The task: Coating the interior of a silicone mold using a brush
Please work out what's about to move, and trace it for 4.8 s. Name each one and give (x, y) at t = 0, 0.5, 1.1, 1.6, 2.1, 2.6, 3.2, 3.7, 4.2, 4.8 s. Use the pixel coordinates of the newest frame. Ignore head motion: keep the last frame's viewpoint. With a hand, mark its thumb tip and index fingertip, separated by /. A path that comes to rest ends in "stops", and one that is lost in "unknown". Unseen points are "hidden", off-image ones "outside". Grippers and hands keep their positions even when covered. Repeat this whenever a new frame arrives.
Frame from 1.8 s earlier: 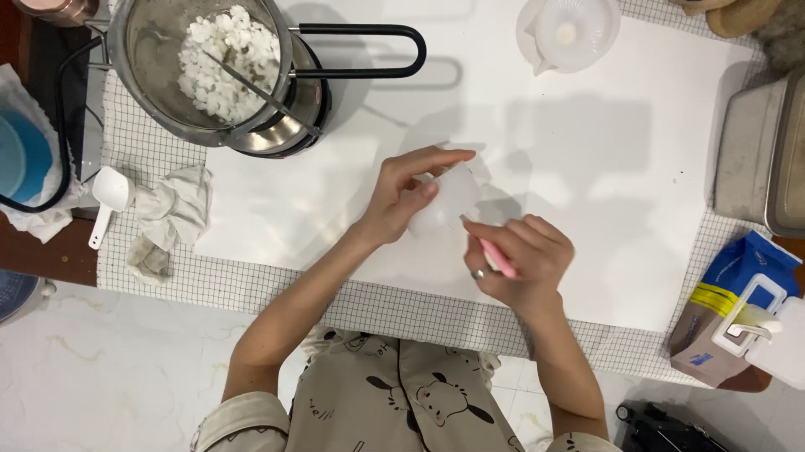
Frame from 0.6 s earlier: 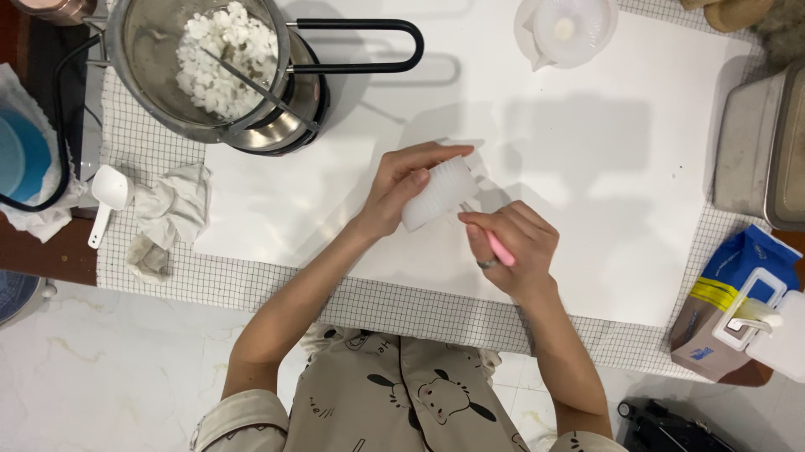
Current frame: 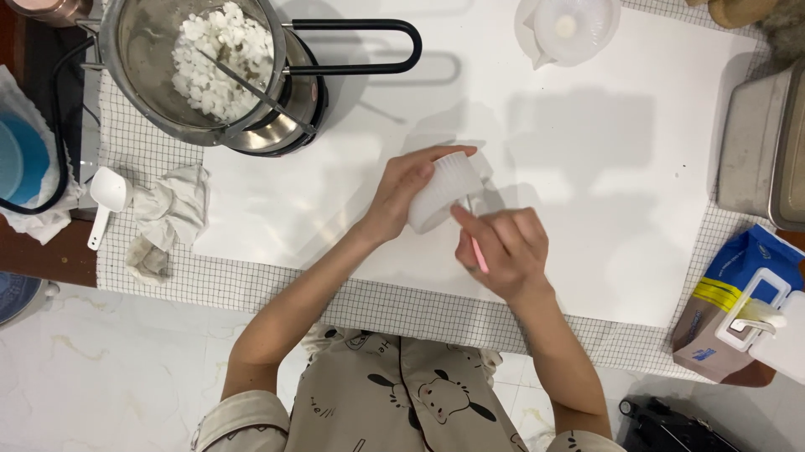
translucent ribbed round silicone mold: (443, 192) (442, 189) (463, 190) (457, 185) (458, 196) (453, 175) (441, 190) (426, 191) (418, 188) (428, 193)
pink-handled makeup brush: (472, 226) (473, 231) (512, 212) (484, 232) (486, 239) (492, 228) (479, 234) (480, 240) (468, 237) (458, 252)
left hand: (428, 161)/(470, 150) (426, 158)/(467, 145) (436, 182)/(473, 133) (439, 185)/(467, 141) (445, 221)/(476, 139) (447, 213)/(461, 138) (420, 213)/(449, 120) (404, 219)/(439, 137) (395, 212)/(429, 134) (399, 209)/(439, 138)
right hand: (471, 227)/(459, 210) (470, 232)/(457, 220) (515, 208)/(493, 201) (479, 223)/(466, 221) (489, 221)/(469, 231) (489, 216)/(474, 215) (491, 222)/(467, 230) (491, 224)/(473, 240) (471, 241)/(457, 239) (456, 247)/(441, 247)

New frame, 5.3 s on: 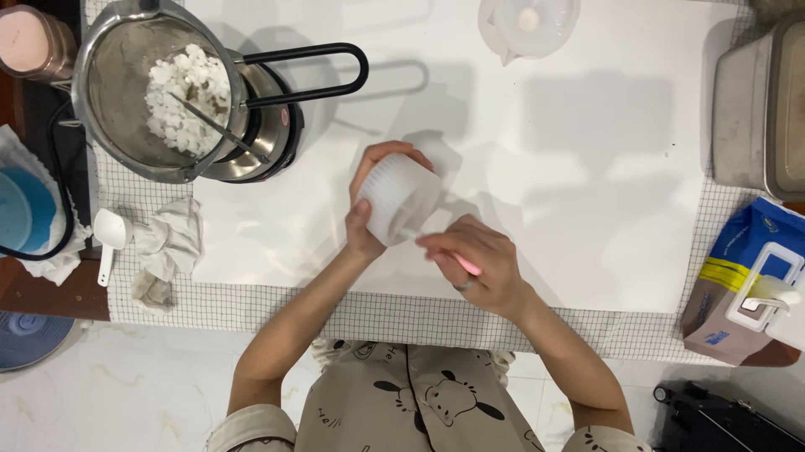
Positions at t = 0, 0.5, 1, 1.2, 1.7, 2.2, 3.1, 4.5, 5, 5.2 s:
translucent ribbed round silicone mold: (399, 200) (393, 195) (395, 197) (401, 200) (397, 194) (410, 205) (415, 205) (405, 201) (400, 186) (383, 185)
pink-handled makeup brush: (436, 246) (425, 236) (424, 249) (424, 253) (427, 236) (445, 274) (441, 250) (481, 266) (497, 222) (520, 192)
left hand: (357, 209)/(407, 146) (348, 202)/(395, 142) (349, 198)/(399, 143) (353, 198)/(408, 148) (351, 191)/(400, 142) (370, 206)/(414, 156) (381, 214)/(420, 158) (438, 269)/(410, 158) (360, 150)/(427, 140) (366, 144)/(424, 140)
right hand: (434, 249)/(419, 243) (430, 247)/(415, 238) (423, 256)/(413, 250) (425, 256)/(407, 252) (432, 242)/(416, 238) (451, 281)/(426, 277) (438, 254)/(420, 246) (501, 252)/(491, 272) (516, 230)/(501, 231) (558, 203)/(536, 205)

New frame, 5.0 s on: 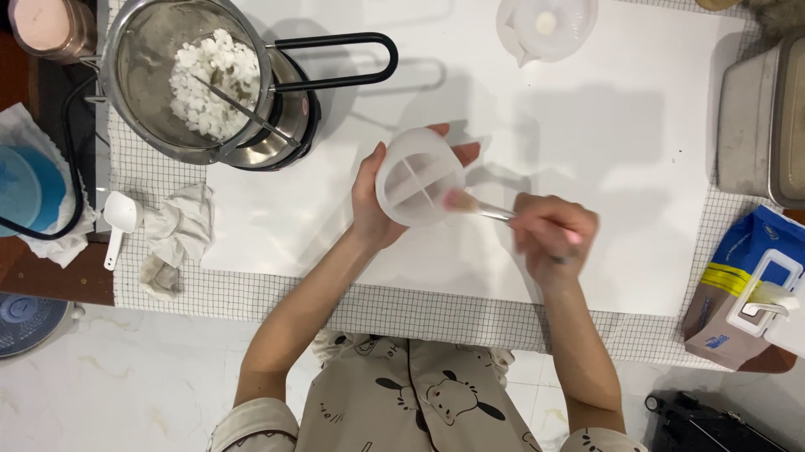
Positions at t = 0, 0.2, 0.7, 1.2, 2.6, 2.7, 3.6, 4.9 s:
translucent ribbed round silicone mold: (420, 177) (401, 177) (396, 181) (403, 185) (414, 191) (415, 192) (438, 167) (455, 188)
pink-handled makeup brush: (512, 217) (534, 188) (510, 190) (507, 246) (444, 247) (440, 248) (560, 213) (567, 292)
left hand: (382, 140)/(448, 132) (386, 136)/(444, 134) (373, 137)/(435, 137) (361, 146)/(441, 137) (373, 179)/(435, 145) (373, 179)/(437, 146) (453, 193)/(429, 128) (471, 222)/(453, 150)
right hand: (531, 225)/(514, 226) (572, 199)/(549, 201) (510, 192)/(500, 189) (523, 262)/(513, 255) (439, 250)/(429, 250) (435, 255)/(431, 258) (578, 239)/(586, 227) (492, 240)/(491, 238)

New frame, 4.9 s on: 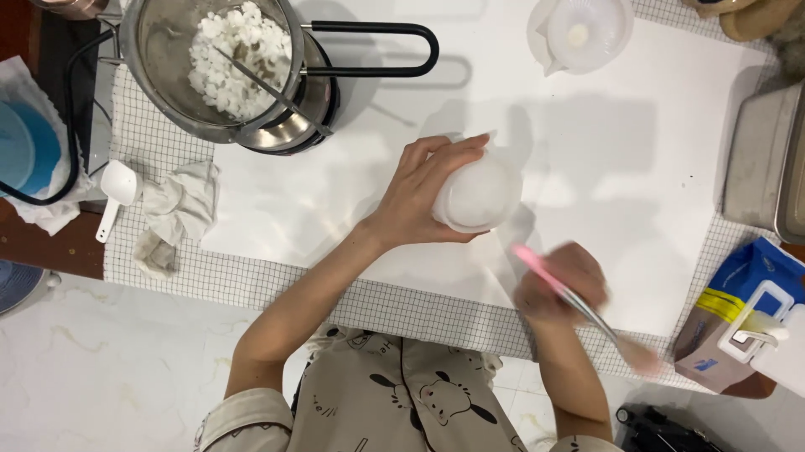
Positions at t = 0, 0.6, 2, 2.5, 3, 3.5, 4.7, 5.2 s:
translucent ribbed round silicone mold: (478, 192) (473, 186) (459, 170) (451, 177) (455, 184) stops
pink-handled makeup brush: (582, 308) (570, 274) (492, 217) (548, 275) (537, 258) (541, 261) (585, 296) (571, 235)
left hand: (489, 228)/(481, 153) (485, 221)/(474, 149) (465, 202)/(458, 133) (469, 210)/(451, 134) (465, 212)/(461, 141) (474, 212)/(474, 150) (482, 220)/(463, 157) (472, 217)/(447, 143)
right hand: (510, 248)/(509, 246) (518, 244)/(520, 235) (448, 204)/(462, 206) (520, 261)/(518, 244) (506, 231)/(499, 236) (506, 245)/(500, 248) (560, 277)/(536, 234) (538, 203)/(522, 191)

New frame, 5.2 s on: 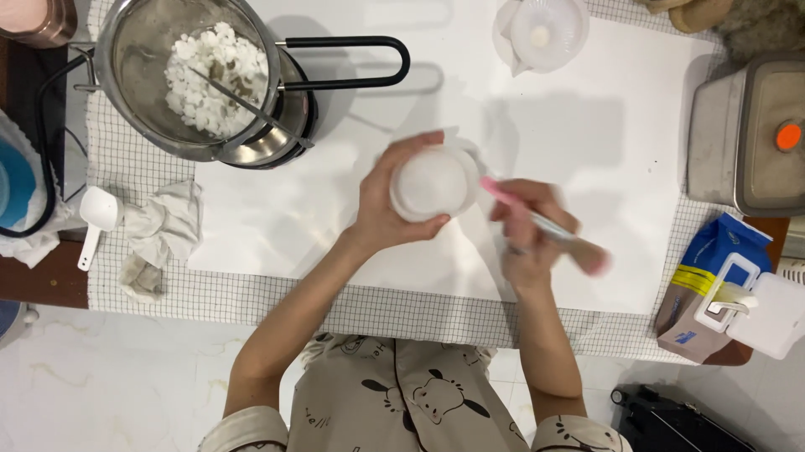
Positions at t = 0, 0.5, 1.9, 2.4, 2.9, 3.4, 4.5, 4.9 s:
translucent ribbed round silicone mold: (434, 183) (384, 153) (443, 169) (460, 200) (435, 169) (413, 192) (420, 189) (419, 186)
pink-handled makeup brush: (543, 225) (524, 187) (521, 218) (569, 204) (563, 201) (519, 250) (484, 212) (461, 216)
left hand: (451, 215)/(420, 146) (316, 122)/(392, 99) (396, 147)/(458, 137) (389, 154)/(471, 176) (400, 166)/(435, 140) (377, 157)/(436, 156) (392, 154)/(443, 127) (389, 154)/(437, 125)
right hand: (510, 197)/(495, 187) (488, 186)/(487, 176) (486, 215)/(479, 204) (540, 206)/(522, 195) (526, 209)/(508, 202) (464, 221)/(454, 213) (478, 217)/(478, 211) (464, 227)/(456, 219)

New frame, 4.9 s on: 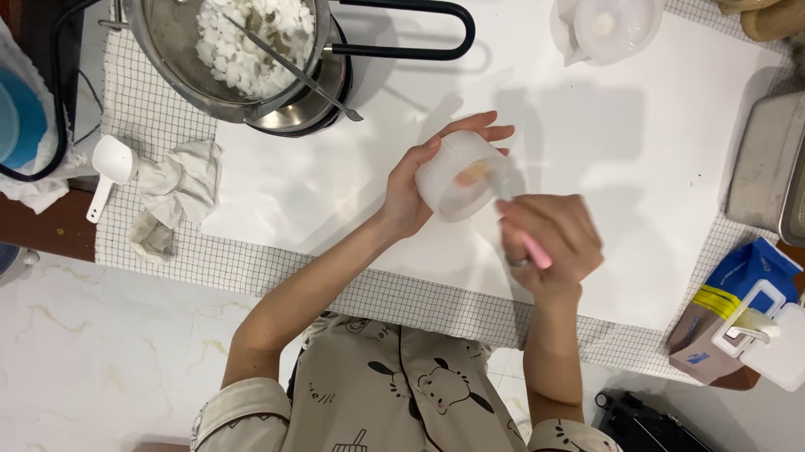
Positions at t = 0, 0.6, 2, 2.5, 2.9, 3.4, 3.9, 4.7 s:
translucent ribbed round silicone mold: (460, 176) (456, 172) (447, 171) (484, 194) (503, 204) (489, 221) (502, 227) (501, 209)
pink-handled makeup brush: (506, 213) (525, 213) (532, 247) (570, 150) (586, 144) (550, 168) (544, 184) (555, 179)
left hand: (433, 138)/(488, 112) (418, 132)/(484, 108) (417, 127)/(469, 106) (458, 139)/(501, 147) (500, 196)/(501, 158) (484, 180)/(498, 200) (483, 194)/(506, 204) (467, 172)/(495, 176)
right hand: (508, 226)/(498, 216) (522, 221)/(513, 217) (571, 280)/(531, 254) (521, 180)/(530, 160) (531, 178)/(545, 160) (529, 196)/(528, 191) (554, 209)/(553, 197) (529, 216)/(551, 178)

